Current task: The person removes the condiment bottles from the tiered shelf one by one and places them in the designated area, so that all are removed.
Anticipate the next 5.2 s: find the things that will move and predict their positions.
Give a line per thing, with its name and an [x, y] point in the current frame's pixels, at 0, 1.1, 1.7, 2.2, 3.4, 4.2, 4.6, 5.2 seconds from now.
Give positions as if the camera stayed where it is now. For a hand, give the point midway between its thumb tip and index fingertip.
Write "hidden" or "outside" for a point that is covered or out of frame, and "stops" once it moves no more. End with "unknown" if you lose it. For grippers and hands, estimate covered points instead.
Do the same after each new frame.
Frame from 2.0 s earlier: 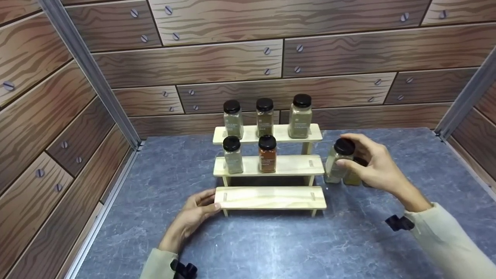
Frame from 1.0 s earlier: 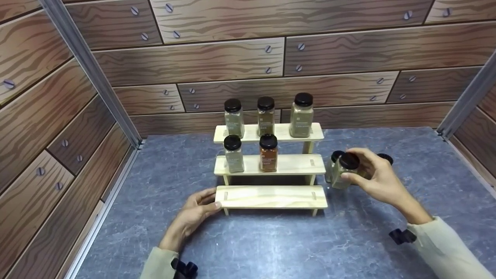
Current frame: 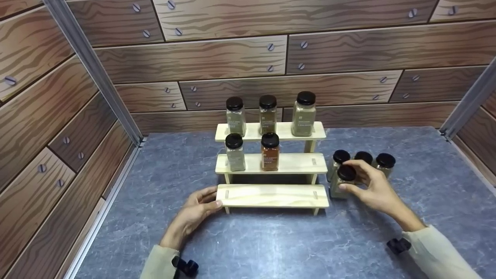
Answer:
red spice jar with black lid: [270, 152] [270, 152] [270, 152] [270, 152] [270, 152] [270, 152] [273, 155] [294, 153]
right hand: [345, 178] [344, 179] [347, 172] [328, 159] [283, 151] [275, 151] [278, 154] [300, 152]

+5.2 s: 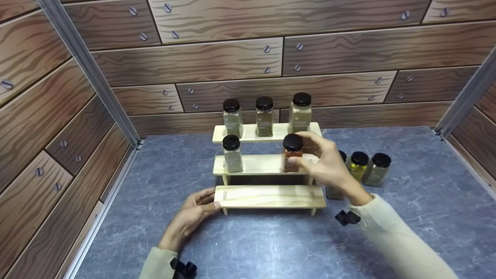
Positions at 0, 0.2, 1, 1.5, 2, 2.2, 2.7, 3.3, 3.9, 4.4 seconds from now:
red spice jar with black lid: [291, 153] [302, 151] [334, 152] [351, 153] [361, 156] [365, 157] [370, 163] [366, 174] [361, 181] [357, 184]
right hand: [296, 153] [306, 150] [339, 150] [358, 151] [368, 154] [372, 155] [378, 161] [372, 173] [366, 181] [363, 182]

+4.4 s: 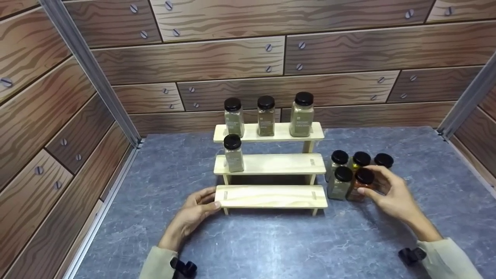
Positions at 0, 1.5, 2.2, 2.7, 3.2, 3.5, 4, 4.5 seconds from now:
pale gray spice jar with black lid: [233, 153] [233, 153] [233, 153] [233, 153] [234, 153] [234, 153] [235, 155] [252, 161]
right hand: [365, 183] [333, 160] [282, 158] [254, 153] [239, 149] [237, 150] [238, 153] [254, 157]

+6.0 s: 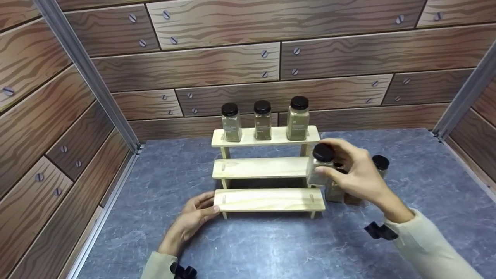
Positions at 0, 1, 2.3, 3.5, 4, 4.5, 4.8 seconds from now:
pale gray spice jar with black lid: [319, 165] [362, 162] [389, 168] [382, 186] [379, 189] [378, 189] [377, 193]
right hand: [323, 161] [365, 157] [395, 164] [385, 184] stops

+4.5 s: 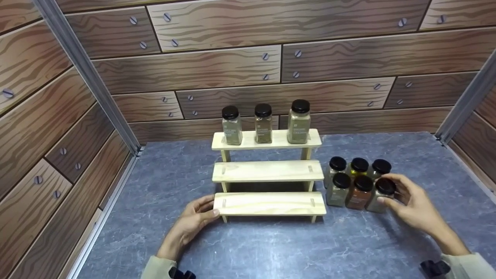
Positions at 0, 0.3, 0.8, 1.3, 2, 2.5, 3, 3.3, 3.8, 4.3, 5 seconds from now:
pale gray spice jar with black lid: [381, 195] [379, 206] stops
large beige spice jar with black lid: [299, 122] [299, 122] [299, 122] [299, 122] [299, 122] [299, 122] [299, 122] [299, 122] [300, 122] [309, 126] [327, 146]
right hand: [384, 191] [384, 189] [384, 172] [363, 154] [334, 138] [318, 127] [305, 122] [301, 122] [302, 121] [310, 126] [329, 146]

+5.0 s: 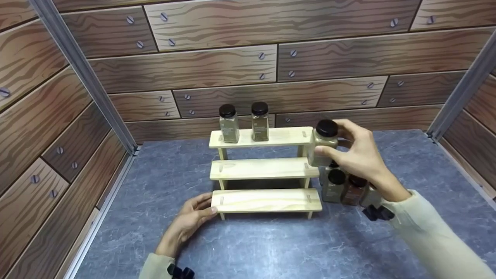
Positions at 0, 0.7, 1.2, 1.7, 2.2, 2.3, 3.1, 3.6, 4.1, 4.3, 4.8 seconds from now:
large beige spice jar with black lid: [322, 143] [337, 160] [343, 169] [349, 178] [348, 189] [347, 191] [340, 203] stops
right hand: [324, 143] [338, 159] [346, 169] [351, 177] [350, 187] [349, 189] [343, 201] [342, 203] [341, 204] [340, 203] [341, 185]

